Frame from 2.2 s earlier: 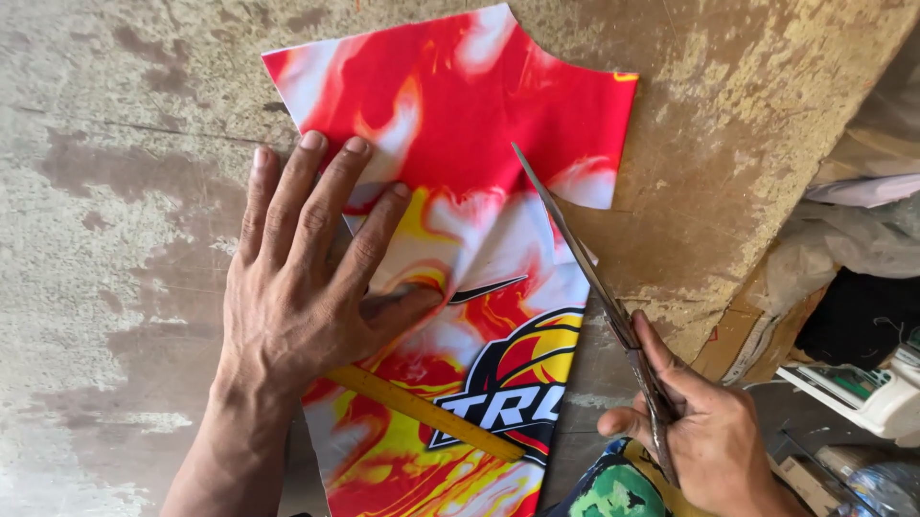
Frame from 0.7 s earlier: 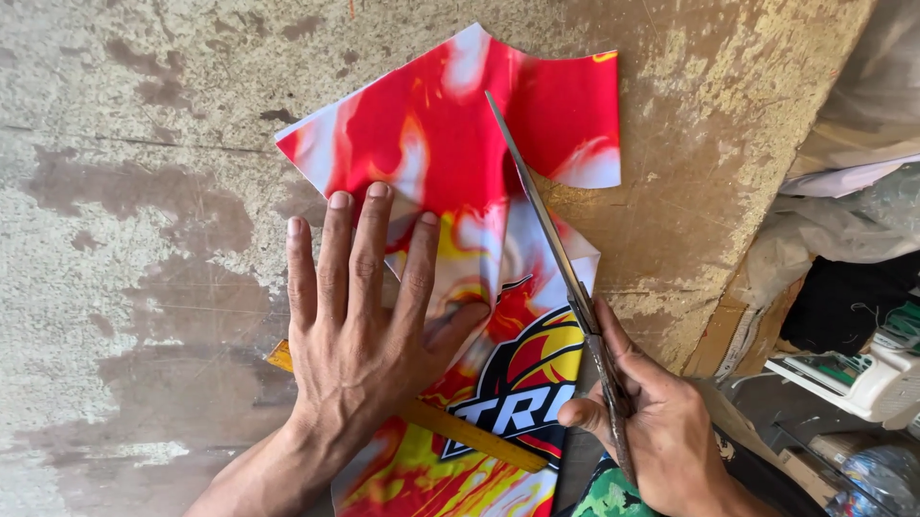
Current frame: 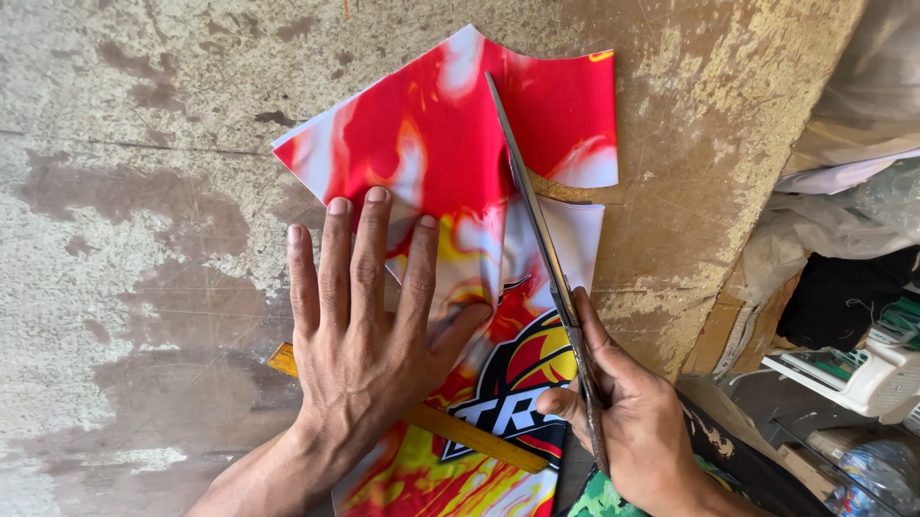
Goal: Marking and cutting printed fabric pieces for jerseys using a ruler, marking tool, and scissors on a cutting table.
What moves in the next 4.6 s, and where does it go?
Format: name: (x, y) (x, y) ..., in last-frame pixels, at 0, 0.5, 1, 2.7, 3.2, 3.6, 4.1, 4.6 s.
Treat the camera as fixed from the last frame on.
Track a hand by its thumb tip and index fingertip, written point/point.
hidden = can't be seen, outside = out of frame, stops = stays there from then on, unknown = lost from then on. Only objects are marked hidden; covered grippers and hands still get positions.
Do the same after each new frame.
red, yellow and white printed jersey panel: (467, 273) (469, 275) (468, 273) (453, 419) (460, 516) outside outside hidden
large metal scissors: (562, 299) (548, 293) (536, 283) (741, 467) stops
yellow ruler: (414, 414) (414, 414) (414, 414) (403, 464) outside outside stops
right hand: (564, 391)/(584, 304) (553, 374)/(562, 291) (511, 384)/(544, 274) (477, 455)/(482, 422) (858, 175)/(875, 146) outside outside unknown

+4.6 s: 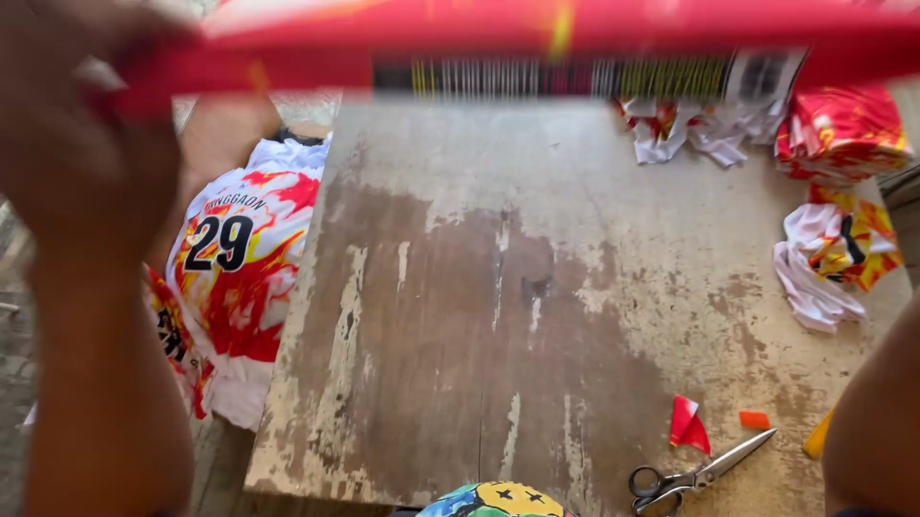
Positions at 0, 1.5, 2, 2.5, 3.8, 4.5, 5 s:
red, yellow and white printed jersey panel: (503, 43) (502, 310) (547, 368) (797, 373) hidden hidden hidden
large metal scissors: (697, 477) (697, 477) (697, 477) (697, 477) (697, 477) outside outside
left hand: (148, 75)/(146, 44) (453, 322)/(439, 263) (496, 334)/(496, 314) (468, 353)/(446, 317) (479, 354)/(460, 322) (671, 456)/(696, 448) unknown

